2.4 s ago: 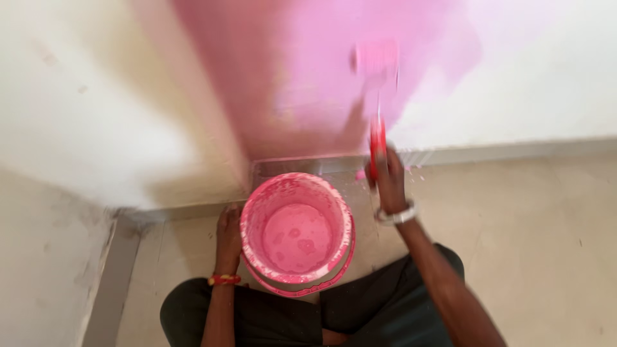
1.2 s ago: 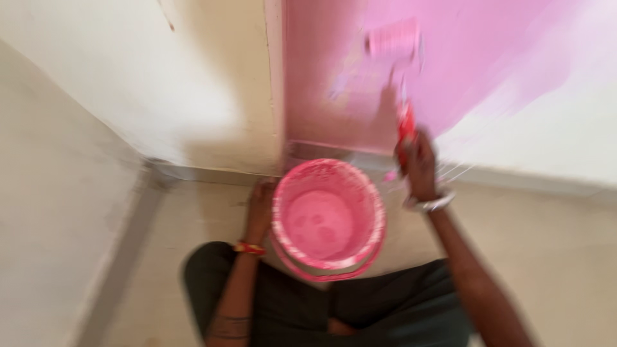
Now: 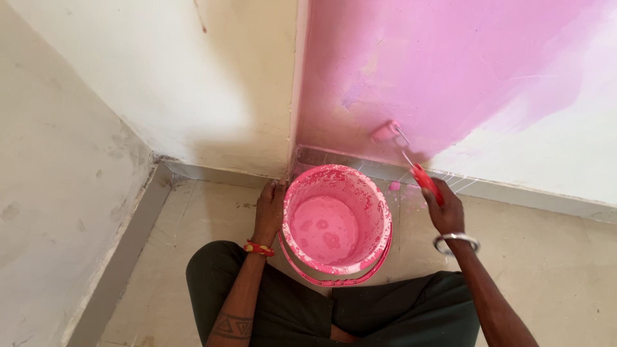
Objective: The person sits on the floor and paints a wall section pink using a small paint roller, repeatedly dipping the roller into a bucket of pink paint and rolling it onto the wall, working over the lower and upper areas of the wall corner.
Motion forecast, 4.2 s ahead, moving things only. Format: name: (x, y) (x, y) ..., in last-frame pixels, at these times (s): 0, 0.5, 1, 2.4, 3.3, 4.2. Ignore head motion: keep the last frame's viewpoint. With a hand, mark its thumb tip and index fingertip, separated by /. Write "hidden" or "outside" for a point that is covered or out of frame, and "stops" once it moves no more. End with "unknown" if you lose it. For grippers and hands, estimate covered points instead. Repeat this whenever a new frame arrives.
small paint roller with red handle: (412, 164) (360, 139) (383, 153) (480, 72) outside outside
left hand: (281, 182)/(283, 187) (277, 183)/(280, 189) (278, 182)/(282, 187) (274, 182)/(277, 186) (281, 177)/(284, 183) (297, 160)/(290, 162)
right hand: (423, 189)/(427, 178) (383, 162)/(390, 150) (405, 174)/(414, 160) (466, 122)/(442, 125) (565, 19)/(554, 9) (573, 53)/(594, 16)

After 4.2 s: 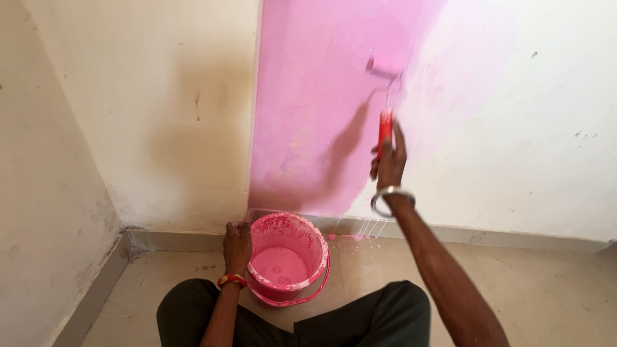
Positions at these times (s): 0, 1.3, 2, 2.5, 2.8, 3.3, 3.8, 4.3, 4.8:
small paint roller with red handle: (387, 109) (405, 105) (388, 138) (379, 159) (367, 187) (359, 180) (334, 239) (328, 248) (337, 202)
left hand: (246, 217)/(240, 222) (224, 237)/(236, 247) (219, 242)/(233, 251) (216, 243)/(229, 252) (218, 242)/(231, 251) stops
right hand: (389, 132)/(395, 117) (395, 138)/(412, 122) (375, 168)/(383, 159) (367, 184)/(366, 184) (359, 210)/(358, 207) (351, 205)/(351, 205) (331, 260)/(333, 259) (323, 268)/(328, 268) (331, 226)/(334, 227)

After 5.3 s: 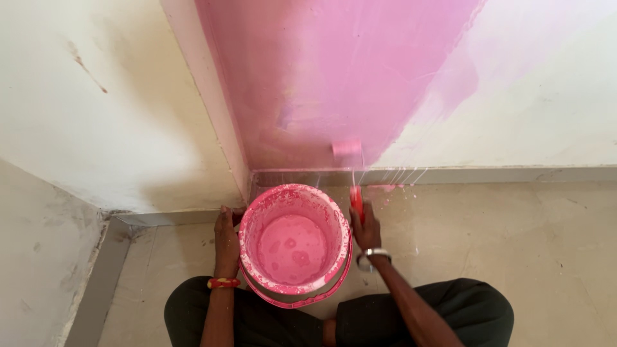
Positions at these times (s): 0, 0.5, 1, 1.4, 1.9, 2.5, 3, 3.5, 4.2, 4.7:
small paint roller with red handle: (355, 183) (358, 145) outside (371, 94) outside outside outside (429, 46) (461, 15) outside
left hand: (224, 209)/(243, 216) (226, 206)/(240, 208) (230, 203)/(245, 205) (237, 205)/(254, 209) (238, 201)/(256, 205) (237, 202)/(257, 208) (236, 205)/(253, 210) (233, 203)/(250, 207) (227, 205)/(248, 210) (223, 204)/(245, 210)
right hand: (353, 209)/(356, 206) (352, 175)/(358, 170) (429, 8)/outside (370, 137)/(385, 107) outside outside (437, 16)/outside (416, 88)/(432, 62) (445, 63)/(468, 37) outside

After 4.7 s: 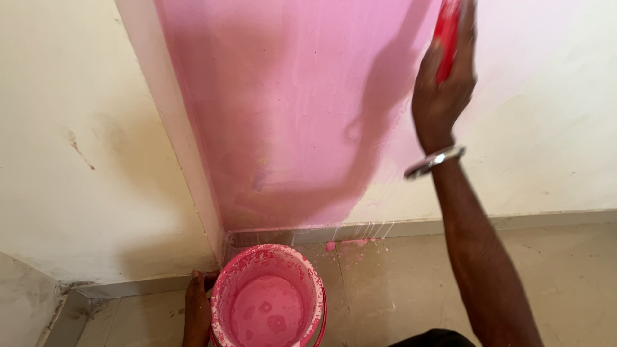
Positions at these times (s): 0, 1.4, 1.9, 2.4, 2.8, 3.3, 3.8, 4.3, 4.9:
small paint roller with red handle: (448, 24) (359, 168) (334, 223) (349, 89) (331, 194) (323, 81) (322, 67) (309, 194) (320, 71)
left hand: (195, 271)/(218, 276) (196, 275)/(217, 282) (200, 277)/(219, 284) (201, 277)/(218, 281) (211, 275)/(213, 269) (209, 271)/(220, 269) (210, 271)/(216, 266) (212, 271)/(214, 265) (206, 273)/(223, 274)
right hand: (439, 51)/(465, 24) (353, 206)/(365, 183) (337, 250)/(346, 230) (338, 146)/(353, 119) (338, 222)/(346, 201) (326, 134)/(337, 104) (330, 122)/(342, 92) (320, 215)/(327, 194) (328, 113)/(341, 85)

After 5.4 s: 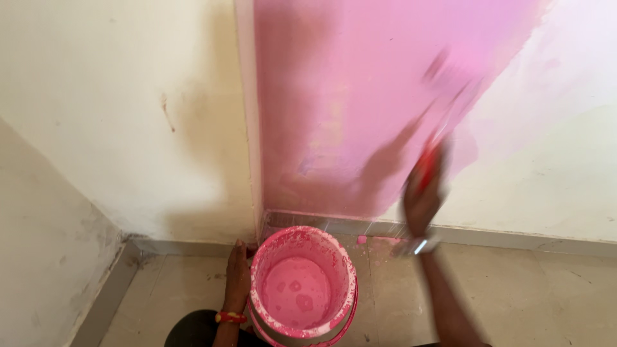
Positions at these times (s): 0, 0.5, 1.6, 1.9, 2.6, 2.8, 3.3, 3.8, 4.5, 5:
small paint roller with red handle: (436, 133) (415, 189) (390, 219) (407, 183) (369, 186) (344, 168) (298, 190) (335, 81) (345, 31) (324, 176)
pink paint bucket: (304, 286) (304, 286) (304, 286) (304, 286) (304, 286) (302, 286) (314, 283) (322, 291) stops
left hand: (249, 249)/(240, 235) (237, 244)/(249, 246) (235, 241)/(251, 253) (256, 242)/(253, 236) (368, 203)/(370, 216) (343, 186)/(348, 197) (298, 202)/(305, 219) (331, 106)/(337, 130) (342, 44)/(347, 77) (323, 185)/(331, 205)
right hand: (421, 165)/(442, 147) (406, 210)/(425, 197) (383, 248)/(399, 227) (402, 217)/(415, 195) (380, 271)/(378, 255) (340, 291)/(336, 283) (351, 296)/(346, 307) (363, 300)/(348, 301) (367, 306)/(346, 301) (373, 308)/(352, 300)

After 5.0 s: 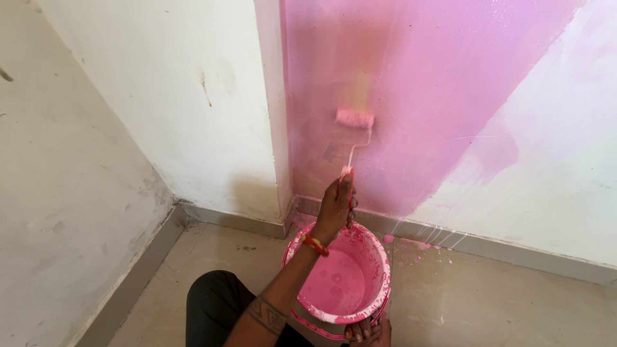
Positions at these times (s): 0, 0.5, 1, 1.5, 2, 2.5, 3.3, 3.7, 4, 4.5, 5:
small paint roller with red handle: (349, 165) (378, 7) (355, 113) (383, 40) (396, 64) (387, 74) (445, 6) (397, 167) (492, 1) (411, 165) hidden
left hand: (347, 174)/(353, 193) (381, 25)/(383, 54) (357, 134)/(361, 153) (381, 73)/(383, 94) (399, 99)/(402, 118) (395, 115)/(396, 137) outside/(447, 29) (407, 184)/(406, 204) (517, 8)/(506, 43) (420, 182)/(419, 203) outside/(467, 1)
right hand: (391, 307)/(370, 295) (388, 304)/(364, 292) (390, 305)/(365, 292) (388, 300)/(364, 287) (387, 296)/(364, 284) (386, 297)/(363, 285) (384, 300)/(362, 288) (383, 304)/(361, 291) (380, 302)/(358, 291) (383, 309)/(362, 296) (384, 308)/(362, 294)

